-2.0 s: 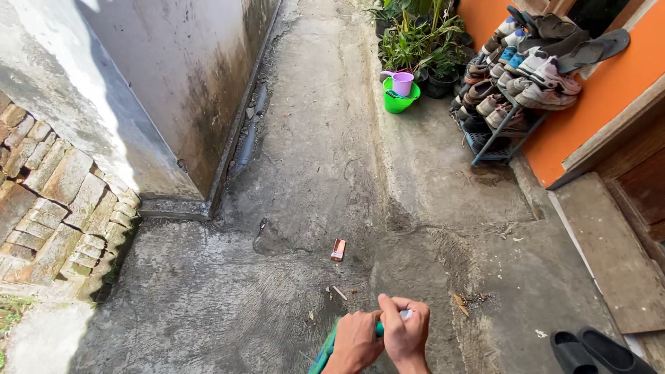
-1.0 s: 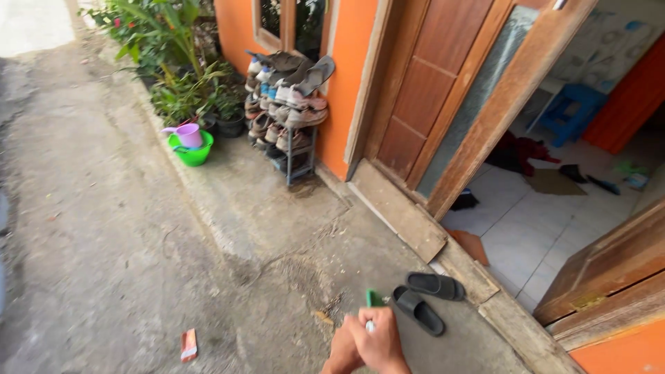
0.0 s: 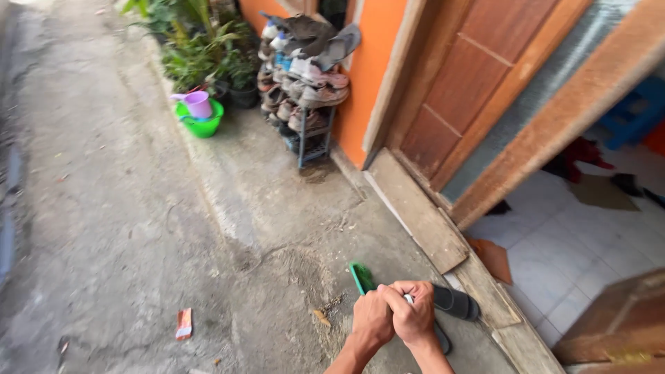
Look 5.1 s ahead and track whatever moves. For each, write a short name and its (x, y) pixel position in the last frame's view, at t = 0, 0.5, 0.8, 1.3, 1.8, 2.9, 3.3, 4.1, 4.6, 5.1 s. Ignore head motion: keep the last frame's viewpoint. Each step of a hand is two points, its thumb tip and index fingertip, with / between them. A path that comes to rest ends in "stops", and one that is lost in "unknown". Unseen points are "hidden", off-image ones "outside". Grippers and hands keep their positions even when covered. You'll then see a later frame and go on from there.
green broom: (365, 284) (343, 307) (343, 310) (344, 317) (321, 334) (337, 313) (344, 294) (308, 325) (294, 324) (288, 325)
left hand: (396, 303)/(391, 305) (390, 309)/(387, 307) (383, 334)/(379, 330) (395, 334)/(394, 329) (378, 348)/(378, 337) (393, 317)/(388, 315) (386, 308)/(379, 309) (360, 330)/(353, 329) (347, 323)/(344, 320) (358, 333)/(356, 331)
right hand: (384, 283)/(401, 304) (376, 291)/(394, 313) (366, 325)/(385, 349) (378, 322)/(398, 349) (374, 335)/(388, 356) (368, 311)/(386, 328) (366, 292)/(375, 313) (342, 317)/(347, 336) (335, 312)/(339, 333) (357, 323)/(363, 341)

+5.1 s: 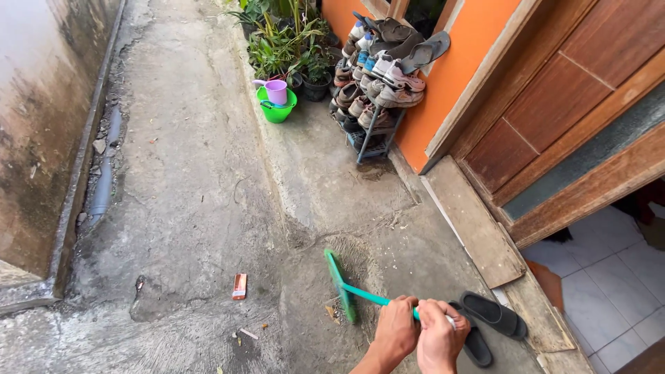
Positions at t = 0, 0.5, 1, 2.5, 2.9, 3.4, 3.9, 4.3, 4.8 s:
green broom: (355, 291) (375, 291) (349, 297) (338, 305) (306, 311) (354, 308) (293, 330) (294, 321) (345, 310)
left hand: (420, 314)/(418, 312) (416, 320)/(409, 310) (407, 309)/(405, 307) (349, 326)/(344, 323) (350, 330)/(340, 327) (363, 346)/(364, 339) (295, 362)/(292, 356) (312, 345)/(310, 336) (346, 342)/(342, 329)
right hand: (425, 301)/(430, 318) (403, 304)/(410, 323) (409, 296)/(415, 317) (327, 316)/(329, 337) (334, 314)/(342, 335) (336, 346)/(354, 356) (262, 372)/(278, 373) (282, 341)/(293, 356) (308, 338)/(317, 344)

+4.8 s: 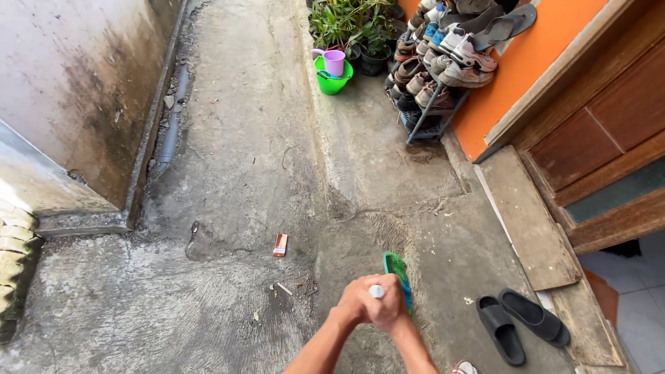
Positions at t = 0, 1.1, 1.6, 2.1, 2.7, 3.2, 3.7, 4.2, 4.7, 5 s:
green broom: (395, 274) (403, 257) (339, 273) (335, 259) (381, 248) (422, 217) (406, 217) (380, 245) (343, 291) (336, 333)
left hand: (389, 305)/(386, 293) (396, 286)/(391, 282) (336, 297)/(334, 293) (347, 288)/(343, 283) (391, 281)/(387, 275) (434, 251)/(426, 246) (393, 233)/(393, 233) (360, 268)/(353, 278) (339, 312)/(335, 305) (327, 365)/(327, 354)
right hand: (361, 292)/(369, 299) (370, 279)/(380, 291) (306, 298)/(319, 302) (319, 285)/(324, 292) (368, 275)/(379, 279) (411, 237)/(423, 245) (373, 269)/(384, 265) (351, 266)/(346, 278) (326, 358)/(330, 371) (292, 372)/outside

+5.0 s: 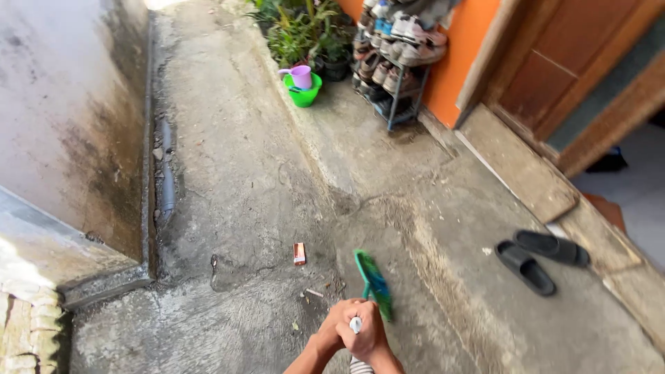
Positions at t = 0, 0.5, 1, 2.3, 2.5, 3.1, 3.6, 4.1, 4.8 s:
green broom: (369, 287) (342, 345) (296, 284) (256, 250) (246, 303) (274, 256) (235, 323) (236, 241) (243, 255)
left hand: (368, 322)/(366, 314) outside/(329, 372) (295, 314)/(296, 310) (270, 278)/(274, 272) (279, 302)/(281, 297) (265, 276)/(265, 276) (253, 304)/(256, 303) (250, 268)/(248, 269) (252, 272)/(252, 269)
right hand: (340, 321)/(355, 327) outside (266, 283)/(262, 291) (240, 256)/(244, 269) (258, 260)/(261, 275) (243, 254)/(247, 266) (227, 268)/(229, 280) (222, 246)/(226, 260) (217, 233)/(218, 248)

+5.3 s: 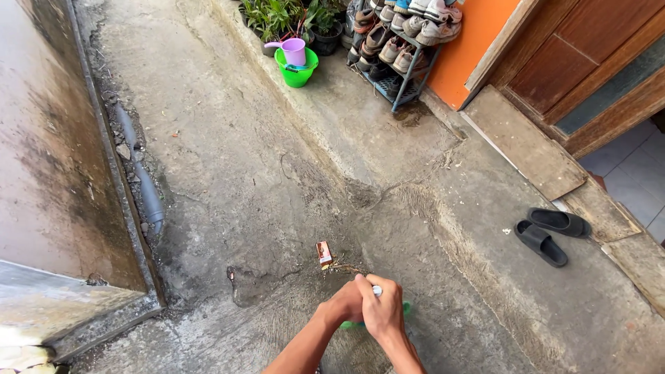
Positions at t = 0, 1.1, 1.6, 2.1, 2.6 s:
green broom: (364, 318) (400, 294) (405, 276) (350, 242) (381, 258)
left hand: (376, 306)/(372, 302) (388, 272)/(387, 267) (381, 269)/(377, 261) (354, 265)/(347, 263) (363, 276)/(359, 268)
right hand: (362, 275)/(371, 294) (390, 250)/(392, 260) (358, 244)/(365, 254) (332, 260)/(340, 266) (340, 281)/(349, 286)

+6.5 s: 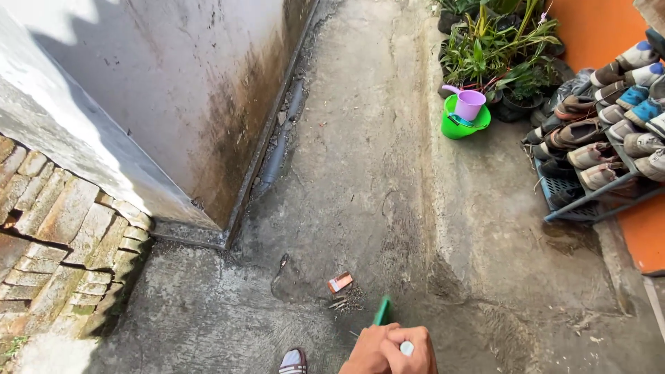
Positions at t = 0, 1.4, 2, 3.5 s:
green broom: (380, 317) (338, 307) (357, 323) (358, 309)
left hand: (402, 346)/(397, 341) (369, 336)/(368, 332) (349, 344)/(344, 340) (345, 327)/(339, 322)
right hand: (387, 344)/(389, 344) (351, 341)/(364, 349) (320, 343)/(327, 351) (309, 317)/(316, 326)

